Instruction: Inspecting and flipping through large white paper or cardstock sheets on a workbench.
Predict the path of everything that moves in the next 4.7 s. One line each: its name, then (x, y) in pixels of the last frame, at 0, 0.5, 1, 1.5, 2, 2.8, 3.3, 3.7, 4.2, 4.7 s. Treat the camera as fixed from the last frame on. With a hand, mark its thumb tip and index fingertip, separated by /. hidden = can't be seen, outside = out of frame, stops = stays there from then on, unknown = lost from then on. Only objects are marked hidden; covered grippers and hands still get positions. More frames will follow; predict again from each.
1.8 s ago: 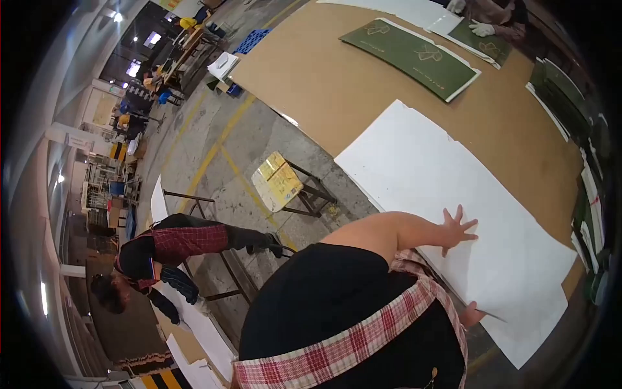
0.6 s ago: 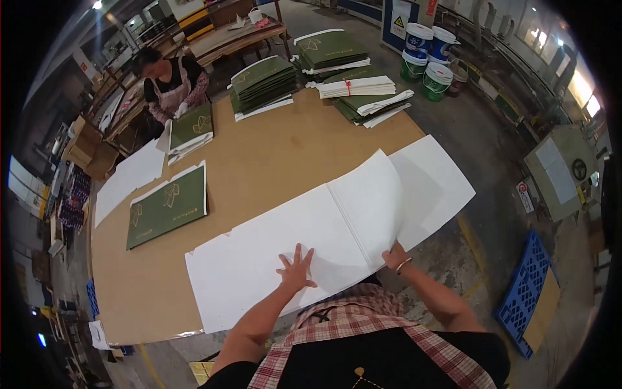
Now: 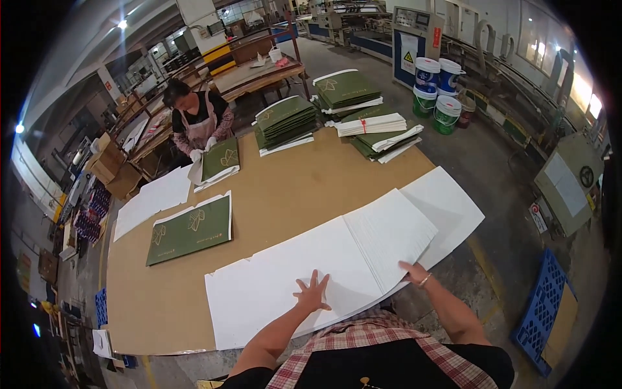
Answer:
stack of large white sheets with green undersides: (350, 261) (343, 266) (352, 264) (353, 266) (351, 270) (343, 269) (343, 228) (349, 269) (374, 259) (351, 268)
right hand: (400, 268)/(399, 262) (392, 273)/(400, 253) (396, 268)/(401, 250) (414, 262)/(409, 256) (406, 269)/(407, 260) (412, 272)/(412, 272) (411, 273)/(410, 274) (409, 276)/(409, 278) (405, 279)/(405, 281) (401, 279)/(403, 282)

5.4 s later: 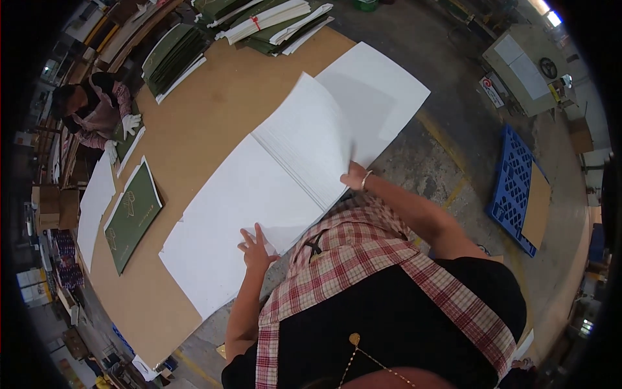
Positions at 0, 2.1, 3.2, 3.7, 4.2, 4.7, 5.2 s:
left hand: (277, 261)/(255, 225) (278, 238)/(248, 211) (279, 241)/(247, 212) (277, 244)/(246, 214) (275, 247)/(245, 218) (271, 250)/(240, 220) (272, 253)/(241, 223)
right hand: (339, 180)/(333, 163) (355, 132)/(361, 131) (351, 134)/(354, 129) (348, 136)/(354, 138) (346, 144)/(356, 146) (343, 144)/(350, 135) (346, 143)/(354, 147)

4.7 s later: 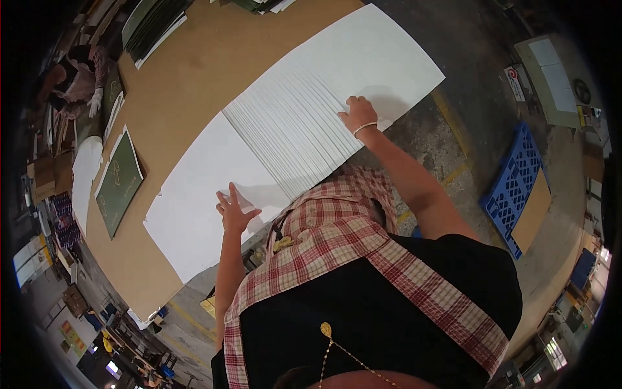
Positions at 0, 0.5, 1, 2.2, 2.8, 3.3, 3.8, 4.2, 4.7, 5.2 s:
right hand: (340, 113)/(349, 104) (344, 112)/(352, 116) (340, 114)/(350, 118) (336, 126)/(342, 127) (332, 128)/(339, 128) (336, 122)/(343, 124) (338, 122)/(346, 124) (345, 116)/(351, 115) (339, 144)/(342, 135) (336, 137)/(345, 138)

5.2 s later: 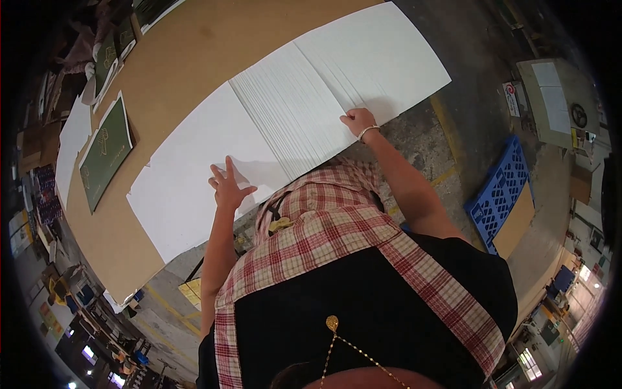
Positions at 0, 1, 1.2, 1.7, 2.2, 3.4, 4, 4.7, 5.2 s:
right hand: (339, 117)/(348, 120) (334, 125)/(338, 118) (332, 128)/(336, 122) (333, 124)/(342, 126) (332, 125)/(340, 125) (327, 128)/(335, 124) (330, 123)/(342, 126) (324, 130)/(329, 122) (323, 126)/(330, 116)

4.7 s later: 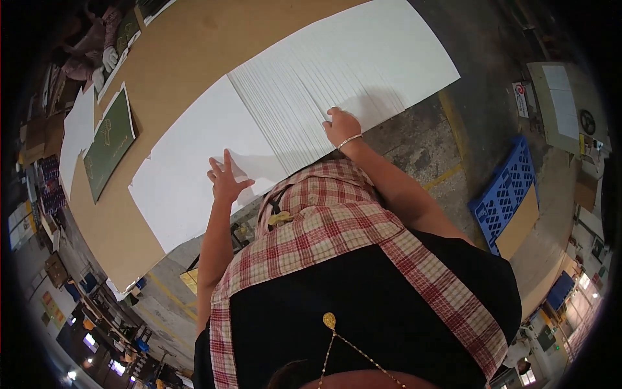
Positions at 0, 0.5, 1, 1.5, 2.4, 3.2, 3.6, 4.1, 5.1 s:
stack of large white sheets with green undersides: (278, 112) (276, 112) (274, 113) (276, 114) (277, 115) (273, 116) (271, 117) (273, 116) (279, 127)
right hand: (325, 124)/(331, 116) (324, 119)/(331, 110) (322, 117)/(329, 110) (324, 121)/(335, 125) (317, 126)/(325, 130) (321, 124)/(326, 122) (307, 142)/(311, 136) (303, 136)/(310, 126) (316, 135)/(322, 131)

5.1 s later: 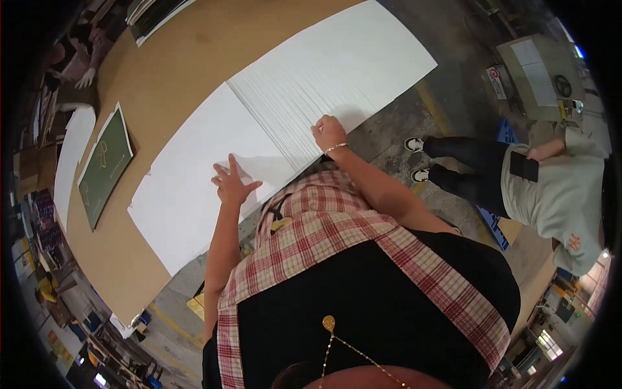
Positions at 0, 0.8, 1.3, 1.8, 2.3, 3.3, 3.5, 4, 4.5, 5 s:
stack of large white sheets with green undersides: (274, 126) (292, 79) (276, 96) (255, 102) (230, 114) (212, 132) (204, 137) (199, 138) (204, 137) (217, 119)
left hand: (258, 186)/(229, 154) (245, 177)/(233, 132) (255, 176)/(240, 130) (263, 144)/(246, 108) (210, 179)/(211, 207) (214, 170)/(241, 183) (206, 175)/(232, 193) (200, 173)/(232, 189) (211, 171)/(244, 180) (221, 168)/(249, 172)
right hand: (310, 130)/(316, 127) (324, 97)/(331, 96) (341, 87)/(344, 84) (337, 53)/(343, 48) (190, 74)/(181, 61) (182, 98)/(172, 87) (170, 104)/(158, 97) (161, 110)/(156, 102) (167, 92)/(168, 81) (172, 86)/(179, 77)

